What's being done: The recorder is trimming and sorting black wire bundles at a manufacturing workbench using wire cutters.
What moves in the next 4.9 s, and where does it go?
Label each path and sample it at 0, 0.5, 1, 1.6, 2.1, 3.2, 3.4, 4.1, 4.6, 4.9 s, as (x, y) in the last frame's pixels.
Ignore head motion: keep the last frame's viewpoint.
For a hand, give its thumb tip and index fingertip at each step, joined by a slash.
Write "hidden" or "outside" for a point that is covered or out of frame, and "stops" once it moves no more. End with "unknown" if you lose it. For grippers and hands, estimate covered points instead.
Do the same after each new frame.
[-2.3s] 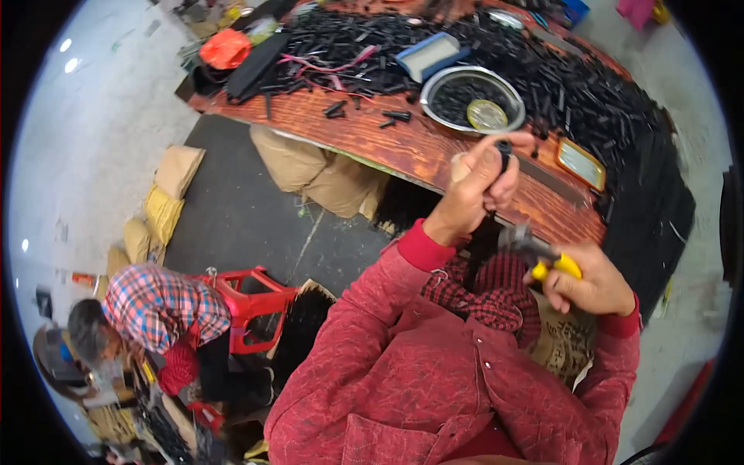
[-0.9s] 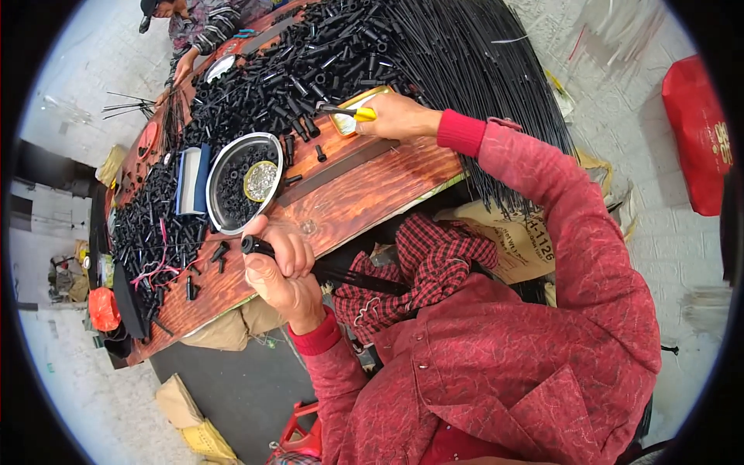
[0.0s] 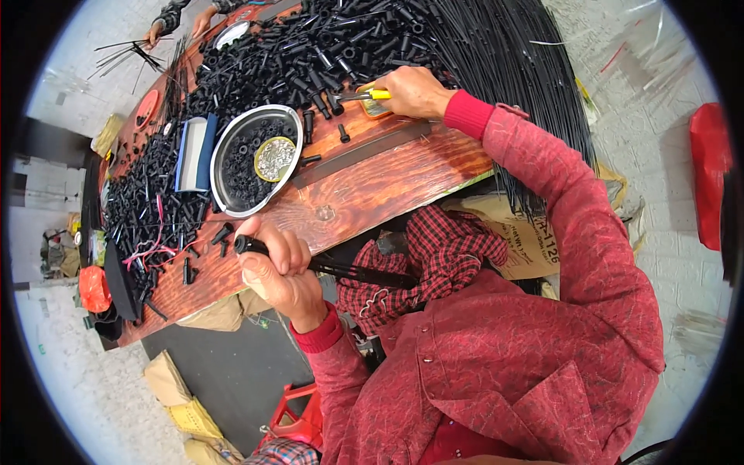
yellow-handled wire cutters: (366, 95) (333, 131) (329, 113) (263, 172) (259, 171) (295, 167) (314, 172) (324, 244) (346, 284) (354, 285)
black wire bundle with plastic cap: (323, 265) (313, 272) (308, 271) (317, 280) (313, 281) (340, 265) (355, 272) (347, 271) (355, 280) (371, 282)
left hand: (238, 264)/(253, 217) (237, 264)/(251, 217) (232, 263)/(246, 214) (241, 271)/(250, 229) (235, 269)/(247, 230) (253, 233)/(271, 195) (267, 238)/(289, 195) (294, 231)/(296, 214) (310, 230)/(314, 219) (324, 232)/(327, 228)
right hand: (382, 103)/(377, 96) (339, 149)/(347, 141) (332, 132)/(345, 135) (280, 159)/(280, 152) (279, 159)/(278, 152) (289, 218)/(273, 209) (308, 230)/(287, 217) (324, 248)/(320, 226) (354, 258)/(323, 235) (361, 262)/(331, 240)

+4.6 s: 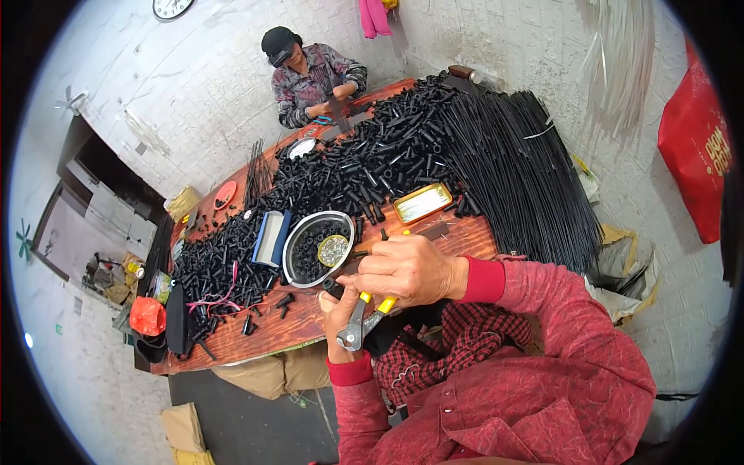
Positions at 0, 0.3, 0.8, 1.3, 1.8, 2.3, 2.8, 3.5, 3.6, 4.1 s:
yellow-handled wire cutters: (366, 314) (371, 314) (373, 303) (371, 302) (366, 258) (358, 258) (353, 263) (377, 270) (374, 269) (377, 261)
black wire bundle with plastic cap: (378, 325) (388, 326) (386, 326) (388, 325) (374, 310) (374, 314) stops
left hand: (350, 285)/(355, 282) (358, 286)/(362, 288) (361, 284)/(360, 287) (356, 281)/(354, 284) (324, 282)/(336, 256) (325, 286)/(336, 258) (330, 285)/(336, 259) (328, 286)/(340, 263) (328, 286)/(343, 265) (333, 281)/(344, 264)
right hand: (374, 300)/(355, 279) (378, 303)/(359, 282) (375, 284)/(381, 274) (376, 294)/(372, 273) (354, 274)/(352, 276) (346, 273)/(342, 277) (344, 272)/(339, 266) (381, 287)/(399, 288) (382, 285)/(397, 286) (381, 276)/(404, 284)

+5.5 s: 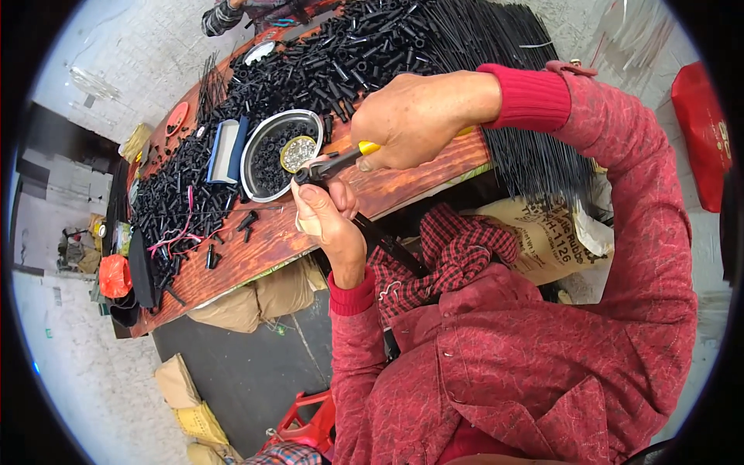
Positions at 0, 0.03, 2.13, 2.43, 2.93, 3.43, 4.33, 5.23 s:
yellow-handled wire cutters: (355, 153) (354, 154) (398, 171) (411, 169) stops
bunch of thin black wires: hidden hidden hidden hidden hidden hidden (544, 93) (548, 65)
left hand: (300, 185)/(322, 160) (299, 186)/(321, 160) (344, 298)/(346, 293) (349, 276)/(348, 268) (371, 268)/(369, 257) (378, 274)/(374, 264) (382, 276)/(377, 267) (378, 283)/(373, 273)
right hand: (381, 165)/(402, 154) (379, 167)/(397, 153) (407, 184)/(418, 161) (480, 80)/(496, 72) (501, 59)/(504, 61) (488, 67)/(497, 67) (530, 76)/(544, 79) (538, 54)/(538, 65)

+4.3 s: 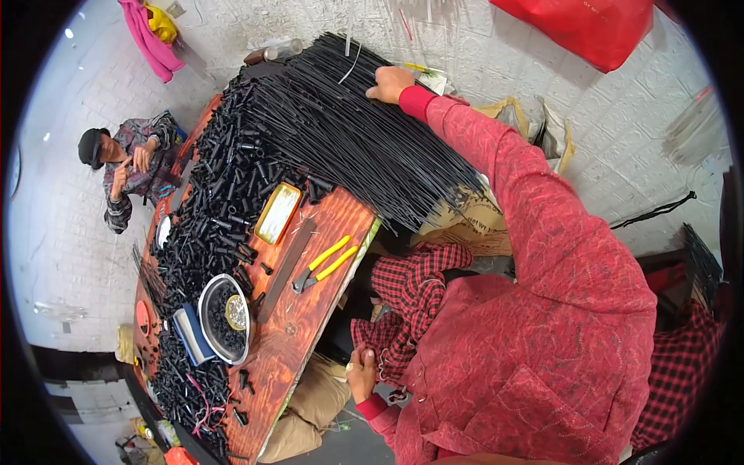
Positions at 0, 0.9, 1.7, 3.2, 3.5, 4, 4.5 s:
bunch of thin black wires: (389, 99) (375, 71) (321, 85) (253, 321) (274, 347) (271, 325) (303, 291)
left hand: (370, 352)/(363, 345) (371, 358)/(364, 352) (366, 352)/(359, 342) (410, 358)/(394, 332) (383, 337)/(343, 324) (364, 329)/(349, 314) (385, 332)/(387, 314)
right hand: (367, 96)/(381, 86) (359, 70)/(367, 79) (192, 13)/(198, 27) (264, 342)/(272, 329) (290, 361)/(298, 351) (297, 344)/(287, 340) (323, 341)/(320, 346)

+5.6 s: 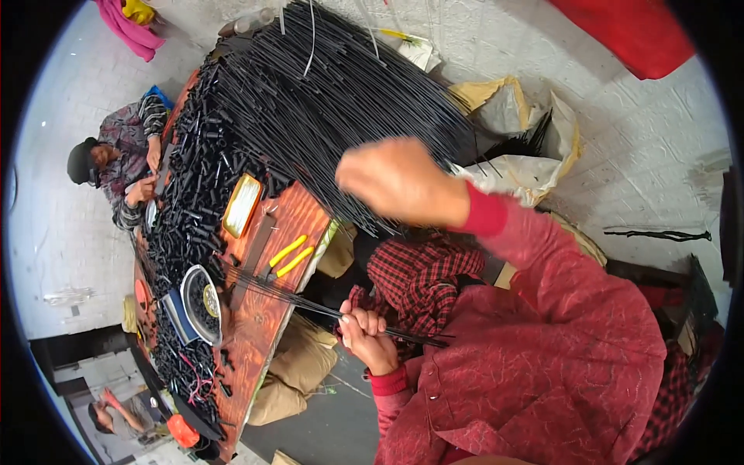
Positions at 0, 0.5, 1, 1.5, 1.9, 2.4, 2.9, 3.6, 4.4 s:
bunch of thin black wires: (331, 313) (327, 318) (325, 318) (329, 329) (331, 333) (318, 325) (332, 333) (345, 327) (323, 309)
small bunch of thin black wires: hidden (394, 79) (381, 28) (323, 97) (242, 243) (206, 220) (268, 307) (352, 310) hidden
left hand: (344, 317)/(348, 302) (341, 323)/(346, 309) (339, 323)/(346, 311) (337, 331)/(343, 322) (338, 335)/(345, 326) (336, 332)/(343, 323) (348, 340)/(354, 326) (345, 331)/(355, 317) (322, 319)/(324, 309)
right hand: (345, 189)/(349, 186) (374, 64)/(386, 61) (366, 25)/(377, 28) (272, 14)/(262, 21) (93, 157)/(95, 179) (207, 226)/(209, 233) (278, 319)/(280, 315) (344, 308)/(346, 315) (336, 313)/(347, 316)

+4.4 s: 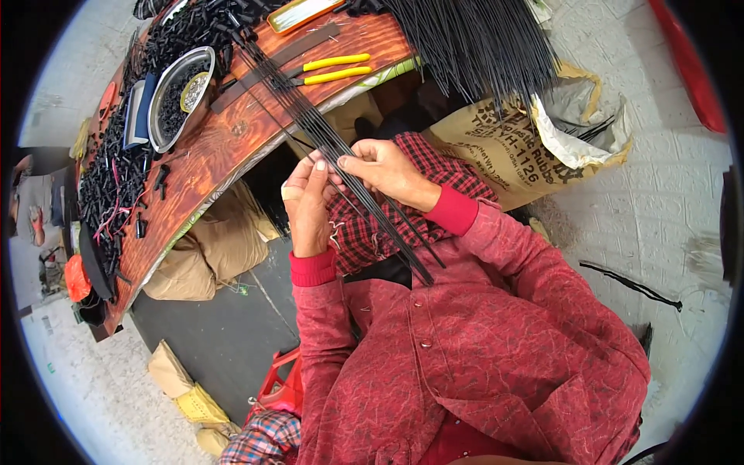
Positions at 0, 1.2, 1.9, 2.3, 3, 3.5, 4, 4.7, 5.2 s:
yellow-handled wire cutters: (325, 70) (325, 70) (325, 70) (325, 70) (325, 70) (325, 70) (325, 70) (361, 59) (370, 30)
single thin black wire: hidden hidden hidden hidden (357, 134) outside hidden hidden hidden
left hand: (320, 160)/(327, 151) (320, 158)/(325, 164) (322, 154)/(326, 154) (329, 152)/(332, 154) (332, 154)/(333, 153) (326, 155)/(330, 149) (332, 155)/(337, 150) (335, 155)/(343, 149) (333, 146)/(341, 140)
right hand: (342, 161)/(349, 172) (340, 168)/(350, 180) (338, 169)/(346, 181) (342, 167)/(350, 180) (370, 140)/(366, 155) outside (434, 7)/(427, 2) (371, 74)/(380, 55) (361, 82)/(377, 70)

